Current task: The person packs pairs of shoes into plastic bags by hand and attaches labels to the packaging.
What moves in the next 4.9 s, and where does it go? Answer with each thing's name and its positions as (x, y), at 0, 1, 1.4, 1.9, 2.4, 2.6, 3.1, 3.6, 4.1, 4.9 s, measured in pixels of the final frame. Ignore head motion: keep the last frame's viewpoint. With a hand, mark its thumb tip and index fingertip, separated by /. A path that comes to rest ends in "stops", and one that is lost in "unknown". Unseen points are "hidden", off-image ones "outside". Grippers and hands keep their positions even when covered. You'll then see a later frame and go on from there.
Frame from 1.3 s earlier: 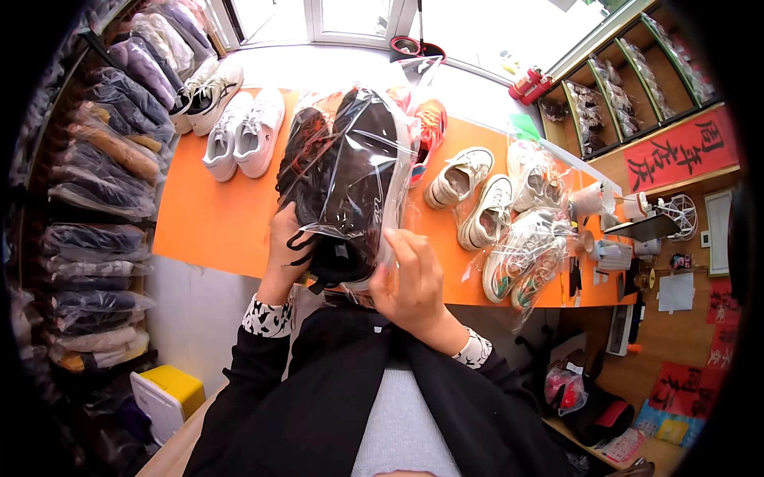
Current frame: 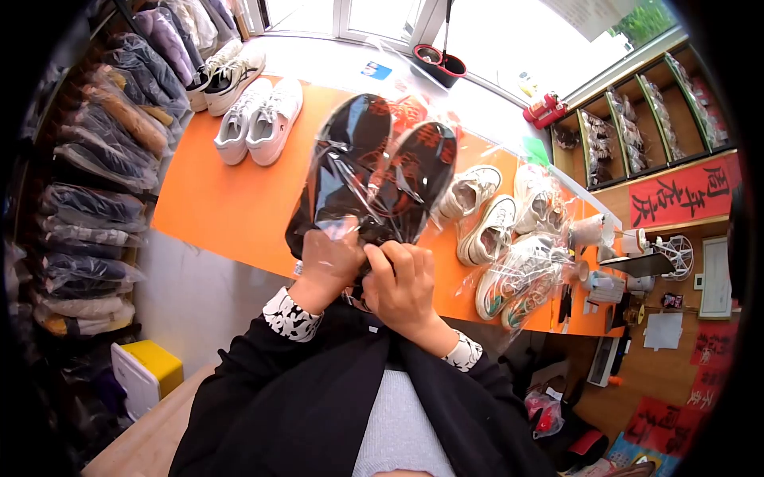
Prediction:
pair of black sneakers: (375, 185) (358, 172) (355, 175) (337, 176) (321, 184) (315, 187) (299, 194) (288, 209) (281, 199) (229, 215)
clear plastic bag with red print: (388, 161) (369, 148) (367, 158) (347, 172) (320, 179) (312, 180) (308, 190) (306, 207) (280, 198) (234, 213)
left hand: (357, 239)/(351, 235) (330, 206)/(330, 195) (311, 204)/(308, 185) (285, 198)/(285, 177) unknown
right hand: (376, 266)/(374, 250) (394, 268)/(400, 245) (390, 283)/(396, 269) (389, 283)/(397, 273) (352, 295)/(414, 245) (375, 287)/(399, 250) (379, 294)/(382, 295) (399, 304)/(407, 305) (401, 305)/(417, 286) (241, 322)/(238, 320)

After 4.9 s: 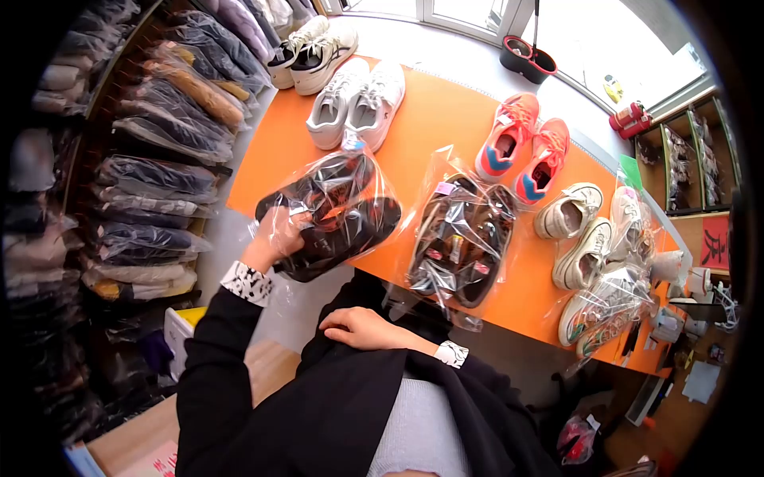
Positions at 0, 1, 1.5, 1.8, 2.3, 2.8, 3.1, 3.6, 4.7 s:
pair of black sneakers: (331, 215) (273, 186) (267, 183) stops
clear plastic bag with red print: (334, 210) (284, 190) (275, 188) (270, 180) stops
small white label: hidden hidden hidden (261, 213) (297, 226) (291, 233) (290, 241) (288, 243) (327, 214)
left hand: (298, 229)/(303, 224) (241, 189)/(247, 182) (259, 149)/(254, 148) (243, 171)/(272, 172) (286, 221)/(292, 221) (290, 211)/(295, 218) (296, 221)/(293, 229) (296, 225)/(297, 230) (273, 233)/(275, 238)
right hand: (331, 331)/(327, 326) (326, 242)/(324, 214) (304, 267)/(300, 243) (295, 254)/(300, 243) (301, 225)/(304, 230) (305, 226)/(307, 231) (304, 231)/(308, 231) (300, 236)/(301, 226) (322, 214)/(336, 208)

